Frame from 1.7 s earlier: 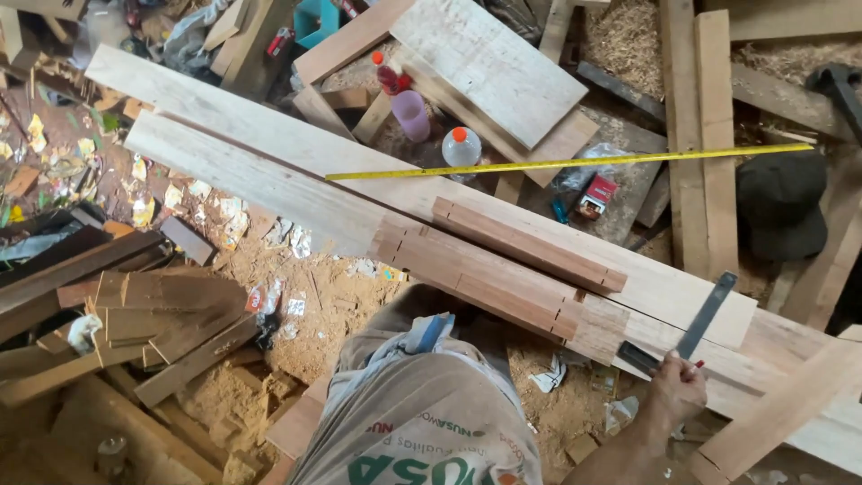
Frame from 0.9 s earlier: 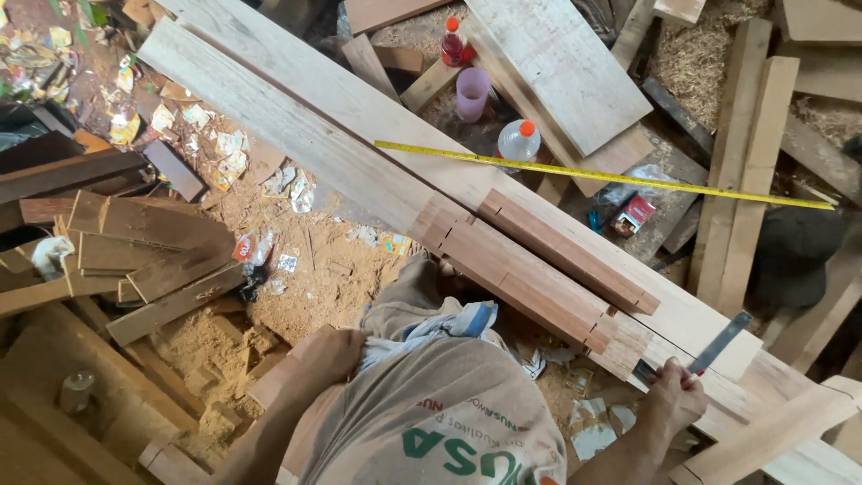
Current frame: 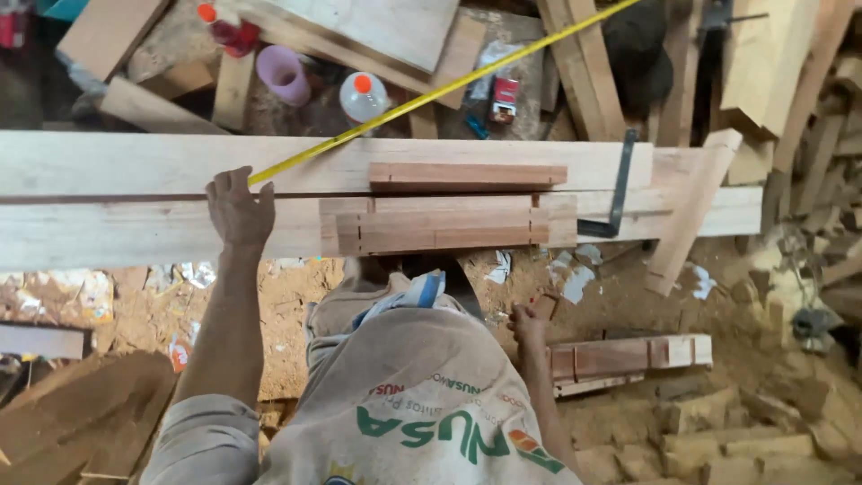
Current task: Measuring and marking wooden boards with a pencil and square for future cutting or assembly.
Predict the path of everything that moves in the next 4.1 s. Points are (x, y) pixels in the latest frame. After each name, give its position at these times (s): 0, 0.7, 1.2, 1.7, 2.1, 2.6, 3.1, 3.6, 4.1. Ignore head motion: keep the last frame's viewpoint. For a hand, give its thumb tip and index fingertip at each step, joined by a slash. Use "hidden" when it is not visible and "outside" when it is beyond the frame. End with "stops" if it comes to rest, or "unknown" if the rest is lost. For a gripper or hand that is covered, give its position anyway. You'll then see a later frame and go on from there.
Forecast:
black metal try square: (621, 191) (621, 191) (618, 192) (612, 189) (607, 189) (641, 207) (571, 231) (462, 210) (440, 203)
red pencil: hidden hidden hidden hidden hidden hidden hidden (482, 265) (459, 267)
left hand: (270, 186)/(250, 169) (369, 203)/(355, 182) (354, 219)/(341, 208) (443, 316)/(425, 291) (401, 299)/(366, 272) (352, 261)/(331, 237) (322, 221)/(309, 207) (351, 234)/(331, 201) (423, 273)/(440, 214)
right hand: (516, 305)/(516, 309) (509, 305)/(505, 308) (601, 229)/(596, 234) (588, 219)/(610, 230) (591, 221)/(612, 230) (641, 235)/(646, 239) (557, 288)/(558, 281) (462, 268)/(465, 263) (447, 258)/(448, 252)

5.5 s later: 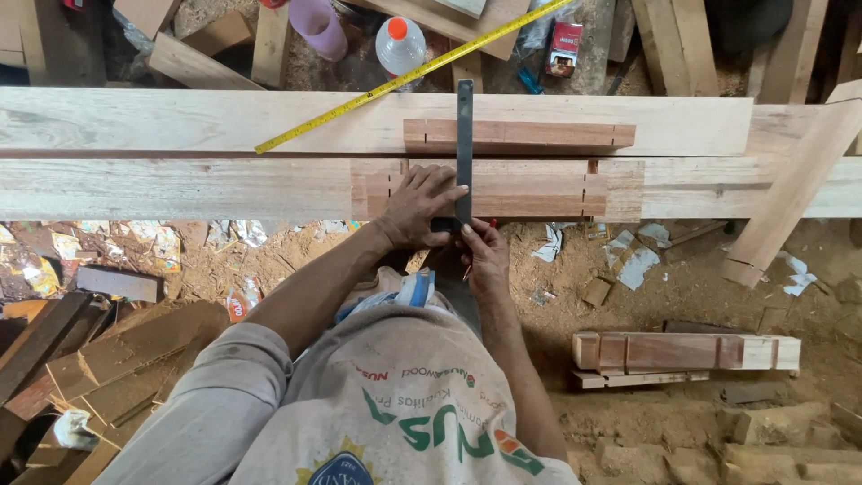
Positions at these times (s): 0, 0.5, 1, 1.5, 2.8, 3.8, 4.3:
red pencil: (485, 234) (482, 236) (483, 236) (484, 235) (484, 237) (509, 241) (497, 242)
right hand: (467, 228)/(469, 222) (465, 228)/(469, 221) (466, 227)/(469, 220) (466, 227)/(471, 221) (466, 228)/(470, 221) (515, 222)/(492, 231) (492, 232)/(492, 226)

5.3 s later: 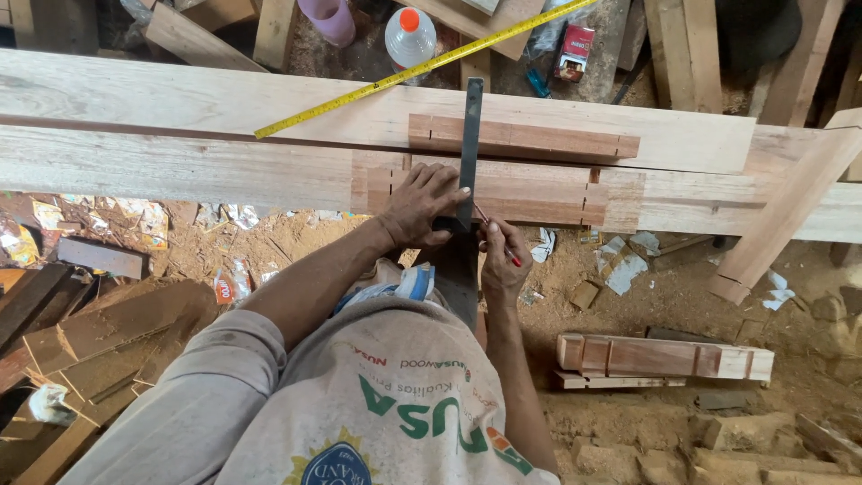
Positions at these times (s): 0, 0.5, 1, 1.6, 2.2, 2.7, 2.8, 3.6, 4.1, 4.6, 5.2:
red pencil: (497, 234) (497, 229) (496, 217) (495, 222) (494, 214) (485, 243) (483, 243) (486, 239) (486, 238) (519, 227) (499, 204)
right hand: (494, 222)/(492, 216) (494, 218)/(492, 213) (492, 204)/(489, 199) (493, 213)/(490, 209) (488, 205)/(483, 203) (471, 231)/(466, 230) (464, 229)/(462, 227) (462, 229)/(464, 223) (464, 228)/(465, 222) (528, 205)/(508, 207) (503, 190)/(496, 188)

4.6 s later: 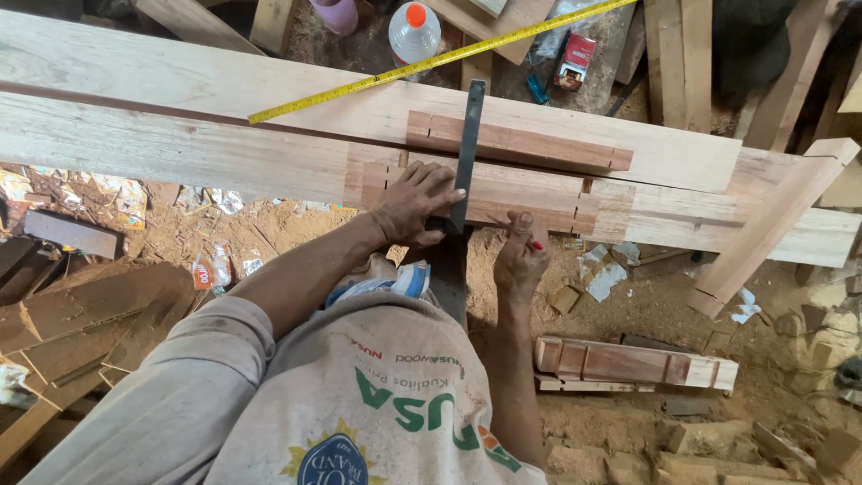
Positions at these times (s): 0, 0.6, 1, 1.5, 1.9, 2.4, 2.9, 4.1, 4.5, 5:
black metal try square: (466, 164) (466, 164) (466, 162) (467, 167) (471, 169) (484, 167) stops
red pencil: (516, 233) (498, 209) (498, 210) (490, 220) (505, 258) (494, 254) (497, 251) (528, 256) (511, 256) (505, 254)
left hand: (441, 233)/(467, 192) (439, 234)/(465, 193) (440, 233)/(465, 193) (442, 234)/(468, 194) (447, 237)/(472, 197) (458, 236)/(484, 195) stops
right hand: (527, 212)/(506, 213) (503, 196)/(495, 193) (501, 196)/(493, 194) (492, 207)/(482, 210) (495, 243)/(481, 252) (476, 236)/(481, 229) (477, 236)/(481, 228) (524, 237)/(507, 235) (518, 242)/(509, 237) (510, 243)/(503, 236)

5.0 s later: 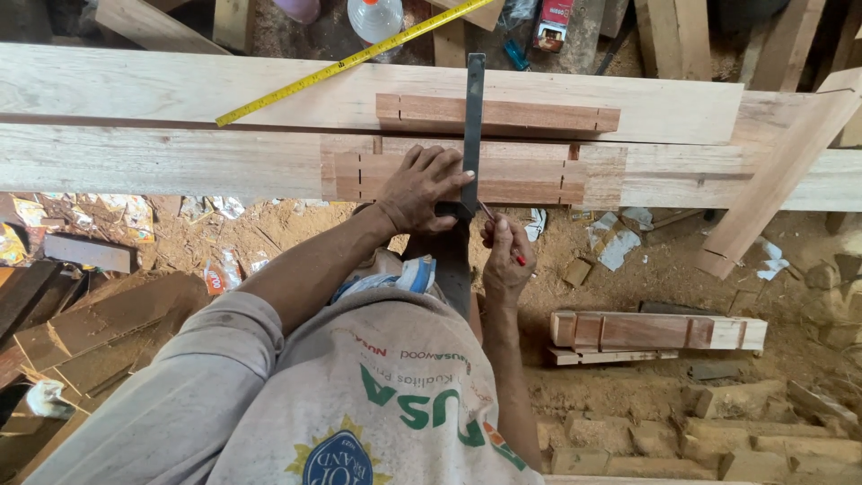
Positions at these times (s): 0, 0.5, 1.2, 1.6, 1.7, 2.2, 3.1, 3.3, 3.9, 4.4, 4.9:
black metal try square: (471, 143) (474, 142) (475, 143) (474, 143) (472, 143) (470, 142) (511, 136) (643, 166) (703, 123) (682, 138) (682, 138)
red pencil: (502, 233) (501, 210) (505, 195) (503, 190) (502, 189) (500, 192) hidden hidden (711, 188) (717, 184) (703, 193)
wide reddish wood piece with saw cuts: (462, 176) (462, 176) (462, 176) (462, 176) (462, 176) (462, 176) (462, 176) (452, 168) (537, 148) (681, 28) (688, 86)
left hand: (453, 217)/(474, 173) (453, 217)/(475, 172) (454, 215)/(473, 171) (453, 214)/(474, 170) (453, 215)/(473, 170) (453, 212)/(473, 167) (466, 210)/(477, 142) (444, 196)/(457, 132) (518, 182)/(511, 139) (677, 22)/(708, 34) (675, 82)/(671, 83)
right hand: (505, 221)/(499, 215) (502, 199)/(495, 195) (506, 182)/(497, 180) (504, 176)/(494, 175) (502, 175)/(493, 174) (497, 178)/(488, 178) (526, 204)/(519, 202) (635, 219)/(624, 225) (705, 175)/(715, 177) (707, 175)/(711, 163) (697, 184)/(696, 169)

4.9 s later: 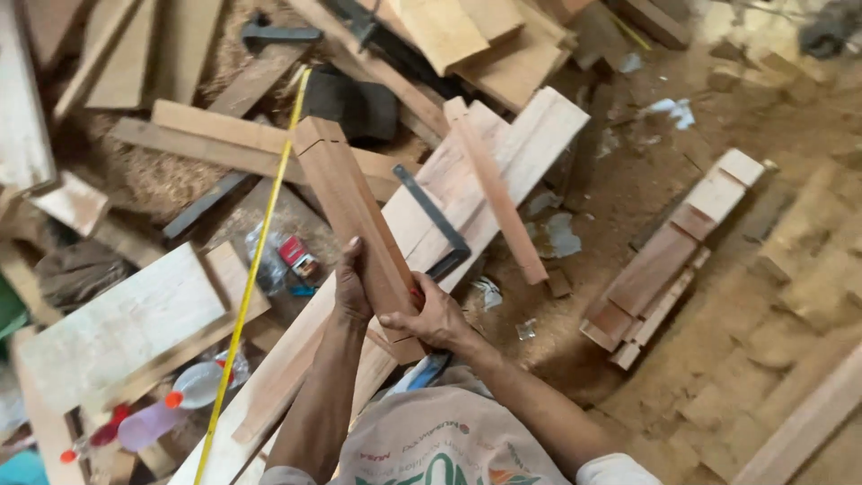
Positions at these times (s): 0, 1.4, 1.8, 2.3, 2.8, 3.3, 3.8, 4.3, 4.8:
red pencil: (415, 295) (585, 169) (524, 207) (504, 235) (484, 276) (464, 318) (444, 360) (429, 342) (412, 323)
wide reddish wood piece with saw cuts: (361, 240) (550, 123) (529, 136) stops
narrow reddish wood piece with saw cuts: (276, 401) (276, 401) (276, 401) (276, 401) (274, 414) (270, 389) (280, 434) (307, 423) (310, 405)
left hand: (353, 247)/(363, 237) (305, 389)/(297, 387) (334, 429)/(329, 430) (300, 474)/(296, 475) (285, 413)/(251, 404) (284, 380)/(273, 373) (285, 418)/(314, 422) (333, 426)/(313, 413) (335, 416)/(302, 399)
right hand: (380, 322)/(411, 274) (546, 174)/(583, 165) (503, 225)/(530, 207) (482, 253)/(506, 229) (448, 304)/(467, 285) (453, 371)/(468, 357) (430, 367)/(438, 357) (413, 368)/(420, 358) (398, 339)/(404, 313)

